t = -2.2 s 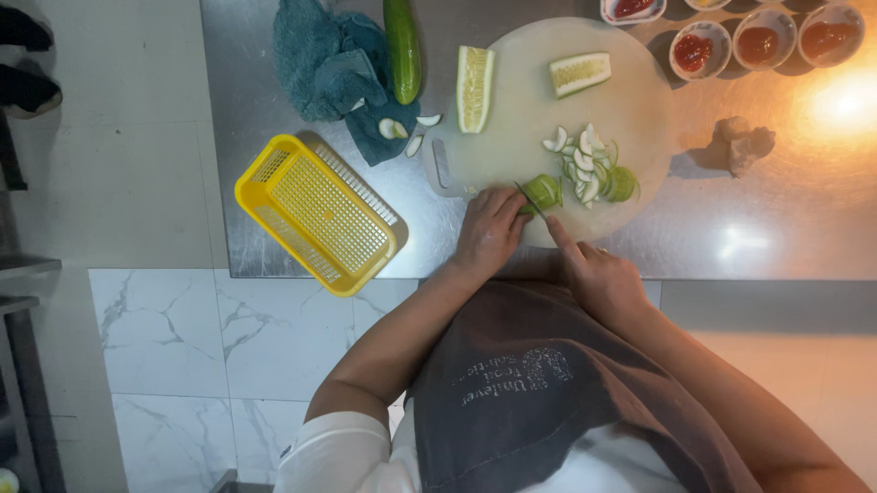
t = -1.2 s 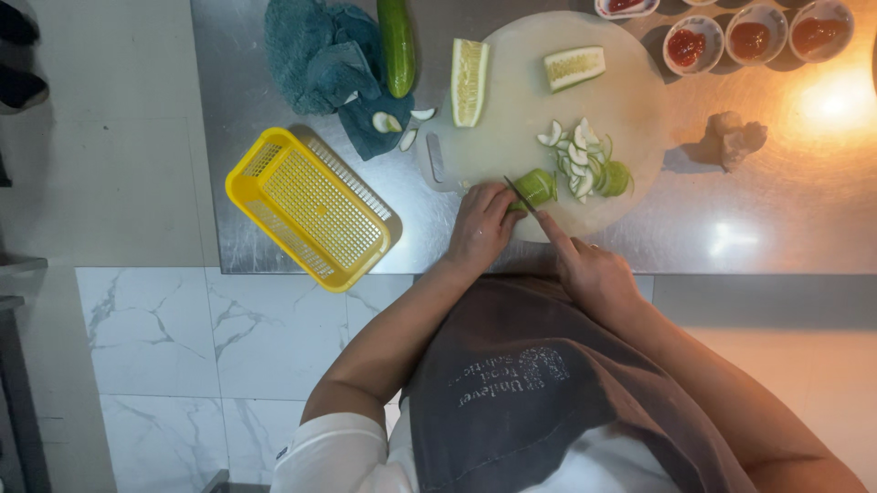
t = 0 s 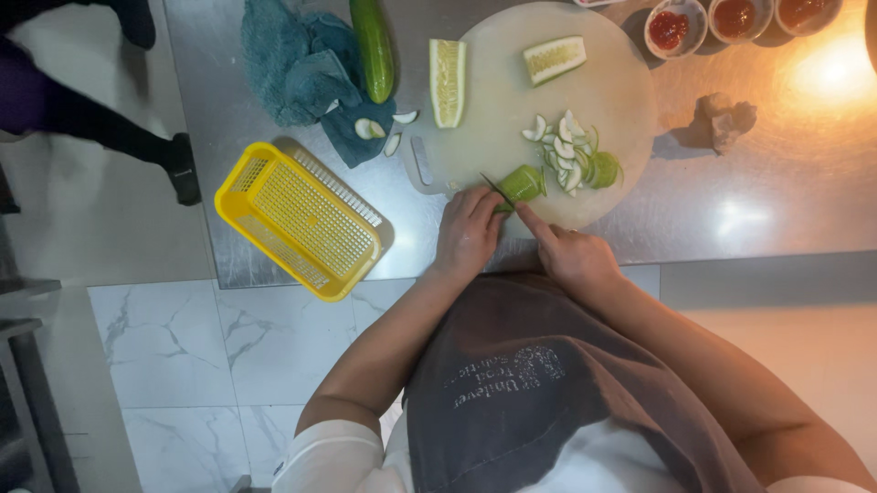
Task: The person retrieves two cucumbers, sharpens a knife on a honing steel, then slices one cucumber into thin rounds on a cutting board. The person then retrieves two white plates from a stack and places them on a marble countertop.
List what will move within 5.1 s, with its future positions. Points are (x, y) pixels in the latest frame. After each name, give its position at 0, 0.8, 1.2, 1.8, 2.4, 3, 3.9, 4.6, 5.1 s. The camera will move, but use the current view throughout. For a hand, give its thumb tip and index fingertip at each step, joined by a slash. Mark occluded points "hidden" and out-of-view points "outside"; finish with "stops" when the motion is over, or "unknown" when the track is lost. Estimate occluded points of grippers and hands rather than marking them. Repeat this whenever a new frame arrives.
kitchen knife: (508, 200) (506, 203) (500, 202) (501, 206) (512, 183) (510, 184) (505, 182) (510, 194) (494, 181)
green-skinned cucumber half: (517, 186) (516, 188) (512, 188) (515, 188) (528, 169) stops
right hand: (546, 251)/(525, 206) (543, 252)/(521, 207) (541, 253)/(519, 208) (541, 253)/(518, 210) (548, 226)/(529, 186) (548, 230)/(526, 187) (546, 227)/(521, 186) (552, 239)/(526, 198) (541, 229)/(513, 187)

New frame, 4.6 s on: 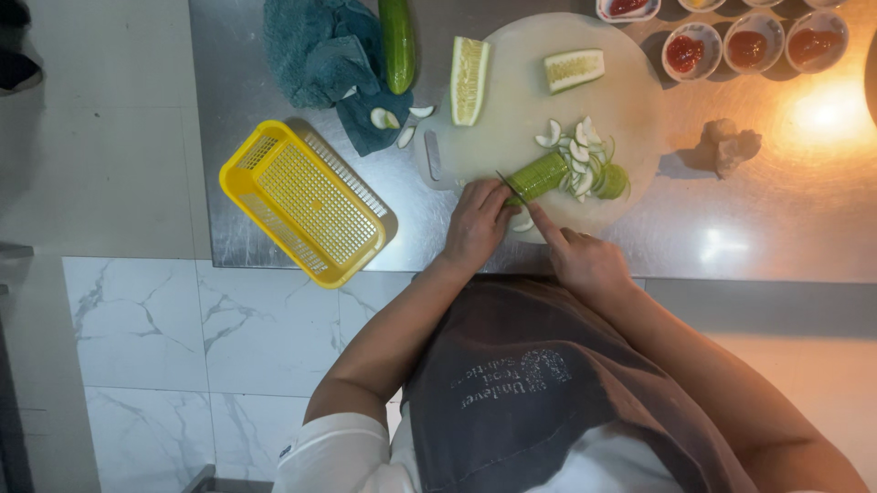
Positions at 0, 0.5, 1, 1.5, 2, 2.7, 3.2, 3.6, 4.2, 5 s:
kitchen knife: (521, 199) (507, 183) (517, 196) (525, 205) (524, 208) (523, 206) (521, 206) (493, 183) (504, 193) (542, 212)
left hand: (516, 209)/(510, 189) (500, 207)/(503, 188) (504, 204)/(502, 188) (505, 206)/(502, 191) (505, 206)/(501, 190) (505, 207)/(500, 193) (504, 205)/(499, 193) (497, 206)/(495, 191) (498, 209)/(496, 192) (496, 215)/(505, 210)
right hand: (557, 247)/(537, 203) (547, 236)/(525, 191) (550, 246)/(530, 199) (561, 255)/(541, 213) (561, 253)/(540, 212) (565, 257)/(542, 214) (558, 249)/(534, 209) (535, 232)/(511, 192) (543, 235)/(517, 197) (540, 227)/(555, 187)

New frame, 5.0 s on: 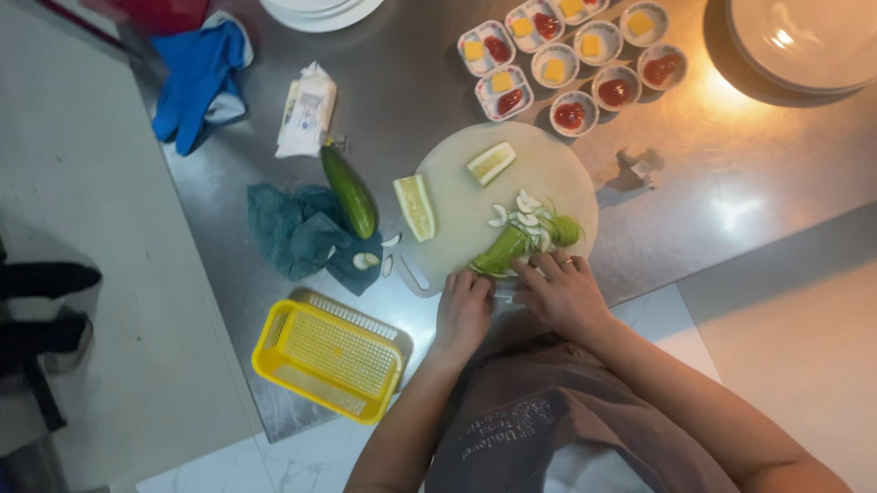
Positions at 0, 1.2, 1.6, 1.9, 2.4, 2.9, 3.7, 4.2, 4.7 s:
left hand: (484, 299)/(489, 293) (674, 281)/(676, 256) outside outside outside outside outside outside outside
right hand: (522, 296)/(517, 260) (820, 244)/(757, 207) outside outside outside outside outside outside outside

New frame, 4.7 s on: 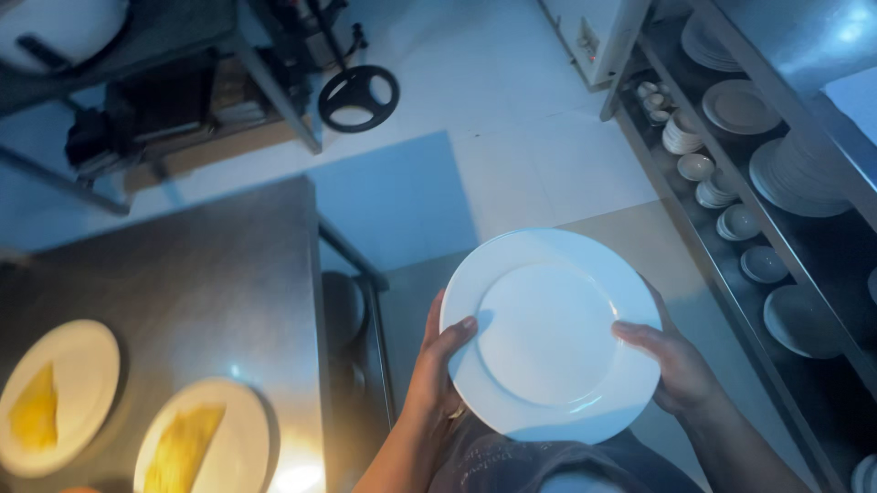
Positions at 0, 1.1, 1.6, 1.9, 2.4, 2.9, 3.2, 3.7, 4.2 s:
white dinner plate: (550, 336) outside outside outside outside outside outside outside outside
stack of white dinner plates: (550, 340) outside outside outside outside outside outside stops
left hand: (470, 325)/(457, 286) outside outside outside outside outside outside outside outside
right hand: (626, 328)/(612, 299) outside outside outside outside outside outside outside outside

